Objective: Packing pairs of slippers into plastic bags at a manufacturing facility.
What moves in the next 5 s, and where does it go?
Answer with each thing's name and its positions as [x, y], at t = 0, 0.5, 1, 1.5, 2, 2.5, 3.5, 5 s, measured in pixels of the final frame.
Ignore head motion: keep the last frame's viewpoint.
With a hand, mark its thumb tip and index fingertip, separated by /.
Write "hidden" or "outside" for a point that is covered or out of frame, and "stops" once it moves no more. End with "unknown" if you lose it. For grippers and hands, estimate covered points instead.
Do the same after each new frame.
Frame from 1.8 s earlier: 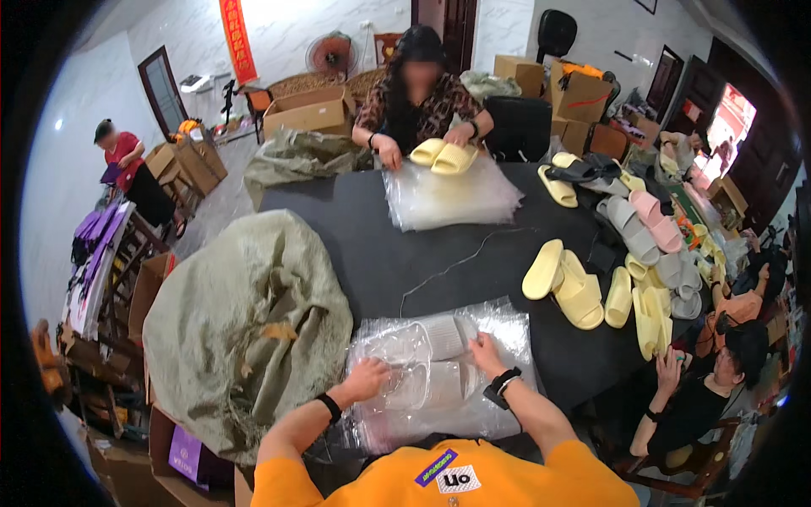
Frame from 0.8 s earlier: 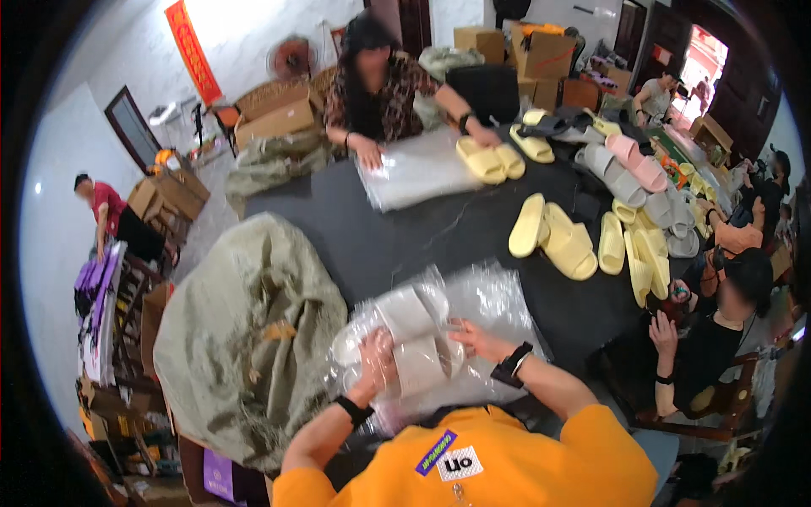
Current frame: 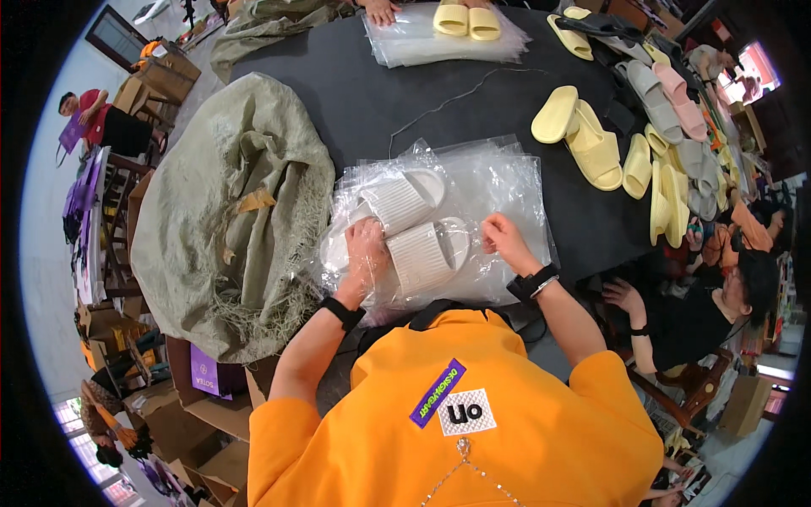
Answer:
pair of light grey slippers: [399, 228] [389, 242] [270, 234] [459, 218] [369, 173] [325, 238] [566, 143] [612, 127]
green woven sack: [232, 218] [232, 218] [232, 218] [232, 218] [232, 218] [232, 218] [232, 218] [189, 238]
clear plastic bag: [403, 231] [416, 238] [434, 234] [433, 231] [441, 229] [443, 229] [443, 229] hidden
left hand: [381, 240]/[381, 228] [377, 257]/[376, 244] [254, 249]/[253, 238] [454, 222]/[459, 204] [364, 189]/[367, 166] [312, 249]/[306, 240] [418, 228]/[422, 216] [138, 220]/[122, 208]
right hand: [485, 223]/[481, 227] [485, 236]/[486, 241] [523, 241]/[521, 241] [497, 271]/[494, 253] [485, 272]/[494, 236] [496, 265]/[497, 228] [613, 185]/[619, 170] [453, 287]/[445, 262]

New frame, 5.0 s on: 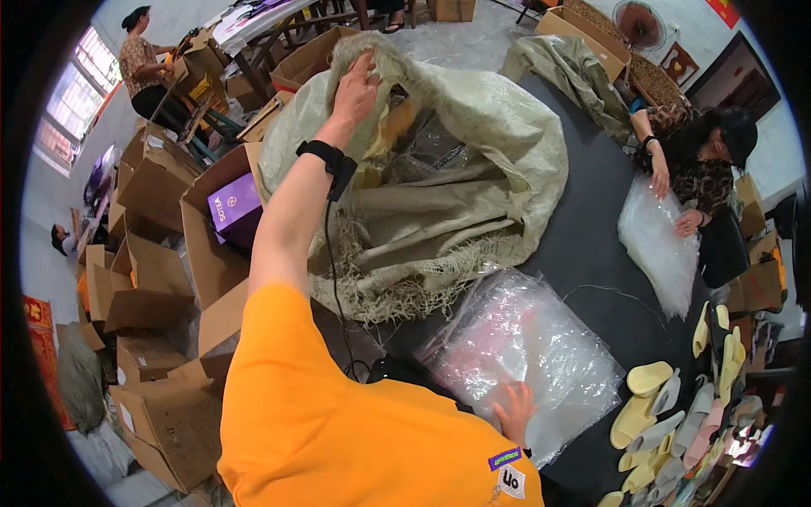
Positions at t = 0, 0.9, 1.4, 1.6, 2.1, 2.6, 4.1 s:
pair of black slippers: hidden hidden [483, 160] [533, 189] [563, 356] [541, 353] [551, 346]
green woven sack: [416, 177] [421, 165] [473, 212] stops
clear plastic bag: hidden hidden [483, 155] [544, 208] [561, 351] [538, 353] [540, 347]
left hand: [373, 82]/[372, 51] [395, 163]/[386, 147] [424, 105]/[423, 92] [438, 155]/[447, 148] [501, 354]/[500, 342] [422, 301]/[430, 288] [519, 368]/[533, 340]
right hand: [493, 408]/[507, 389] [483, 403]/[498, 385] [483, 401]/[498, 382] [487, 404]/[501, 383] [555, 397]/[564, 379] [515, 391]/[525, 384] [495, 408]/[496, 404]

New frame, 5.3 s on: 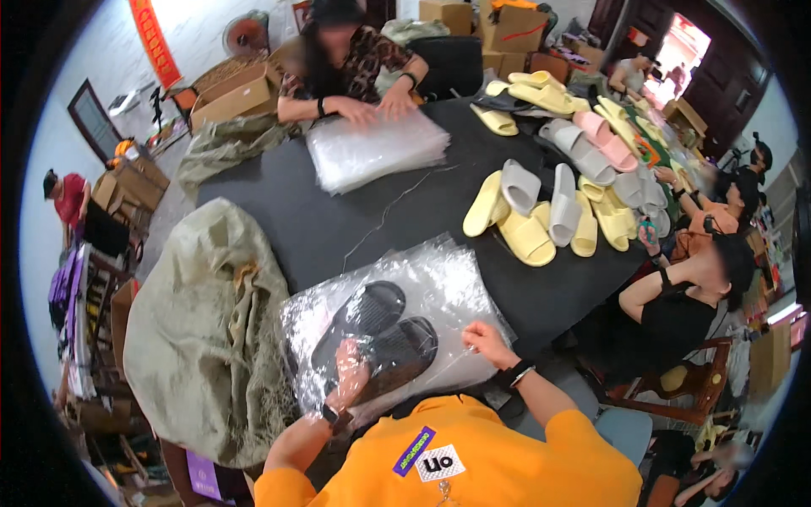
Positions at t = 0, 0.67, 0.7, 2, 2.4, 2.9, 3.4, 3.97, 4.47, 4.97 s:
pair of black slippers: [376, 342] [362, 358] [351, 363] [319, 286] [358, 353] [356, 321] [450, 278] [563, 187] stops
left hand: [360, 358]/[357, 344] [355, 372]/[356, 360] [344, 375]/[346, 365] [311, 292]/[311, 284] [352, 364]/[356, 352] [335, 344]/[338, 336] [385, 341]/[387, 325] [352, 370]/[352, 359] [326, 379]/[305, 370] [306, 376]/[298, 368]
right hand: [464, 334]/[465, 337] [478, 324]/[472, 315] [484, 322]/[478, 313] [472, 349]/[467, 340] [475, 331]/[469, 319] [436, 344]/[438, 305] [497, 299]/[495, 276] [475, 300]/[472, 292] [475, 304]/[485, 278] [454, 310]/[456, 309]

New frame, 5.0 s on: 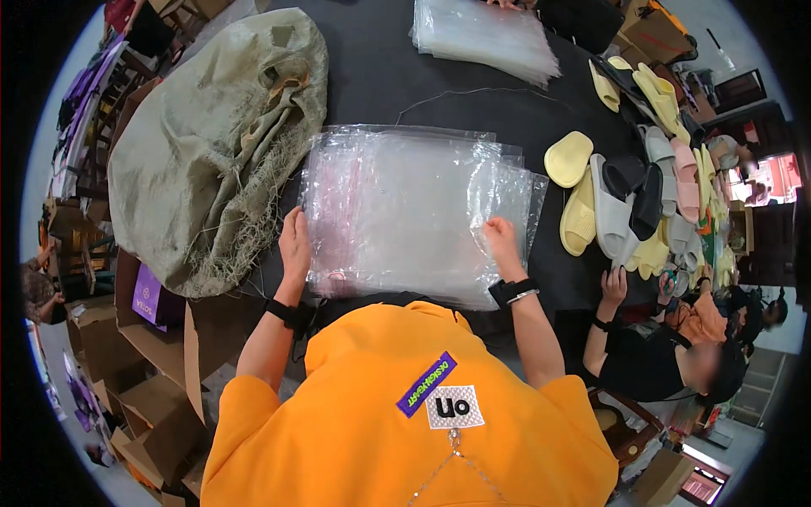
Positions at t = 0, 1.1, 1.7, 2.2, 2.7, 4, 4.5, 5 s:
left hand: [302, 218]/[296, 206] [343, 232]/[332, 222] [335, 226]/[304, 210] [342, 198]/[327, 165] [346, 160]/[322, 120] [426, 184]/[438, 154] [395, 255]/[424, 221] [357, 304]/[387, 277]
right hand: [483, 227]/[485, 227] [486, 245]/[512, 223] [477, 243]/[507, 224] [482, 245]/[482, 233] [470, 239]/[501, 224] [429, 279]/[447, 242] [414, 310]/[419, 271] [422, 307]/[429, 269]

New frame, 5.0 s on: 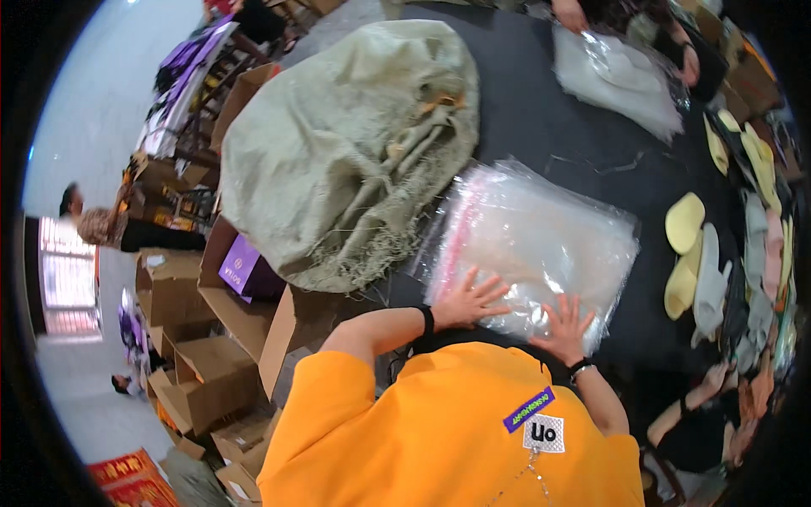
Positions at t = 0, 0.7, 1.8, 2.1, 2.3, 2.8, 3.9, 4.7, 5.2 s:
green woven sack: [348, 152] [355, 141] [367, 119] [350, 143] [353, 152] [346, 156] [337, 156] [340, 152] [351, 145]
left hand: [472, 328]/[509, 308] [370, 189]/[372, 186] [403, 218]/[395, 202] [353, 202]/[349, 193] [345, 205]/[346, 197] [281, 153]/[270, 144] [337, 204]/[341, 200] [239, 172]/[234, 165] [299, 190]/[307, 186]
right hand: [531, 341]/[546, 306] [529, 336]/[544, 304] [582, 292]/[622, 275] [531, 274]/[545, 245] [509, 275]/[511, 249] [504, 276]/[502, 255] [405, 250]/[394, 223] [399, 245]/[385, 224] [405, 253]/[393, 234]

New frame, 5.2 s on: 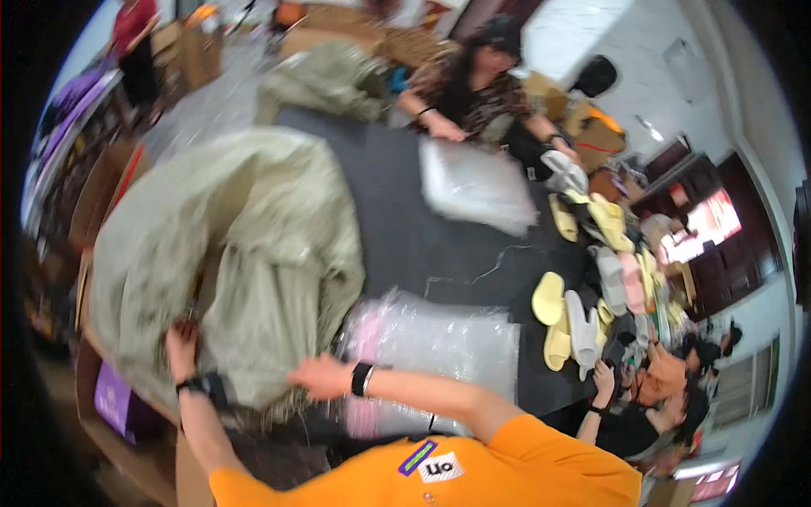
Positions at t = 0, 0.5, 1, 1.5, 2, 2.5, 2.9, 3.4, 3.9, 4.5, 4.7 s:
pair of pale yellow slippers: hidden [179, 289] [304, 342] [352, 345] [365, 346] [427, 371] [417, 371] [345, 368] [275, 331] [413, 361] [363, 327]
clear plastic bag: hidden hidden [303, 350] [350, 350] [362, 349] [422, 377] [417, 373] [408, 378] [400, 379] [413, 384] [411, 380]
left hand: [172, 318]/[178, 313] [164, 309]/[163, 304] [312, 389]/[317, 381] [287, 359]/[284, 349] [289, 350]/[276, 336] [346, 385]/[346, 374] [410, 387]/[425, 357] [344, 373]/[342, 357] [262, 329]/[264, 314] [413, 362]/[416, 352] [363, 328]/[364, 316]
right hand: [314, 395]/[296, 378] [309, 397]/[287, 376] [368, 303]/[332, 317] [395, 335]/[400, 317] [412, 333]/[412, 314] [479, 359]/[473, 355] [475, 348]/[460, 351] [481, 351]/[476, 357] [464, 402]/[468, 373] [467, 401]/[468, 394] [467, 401]/[462, 398]

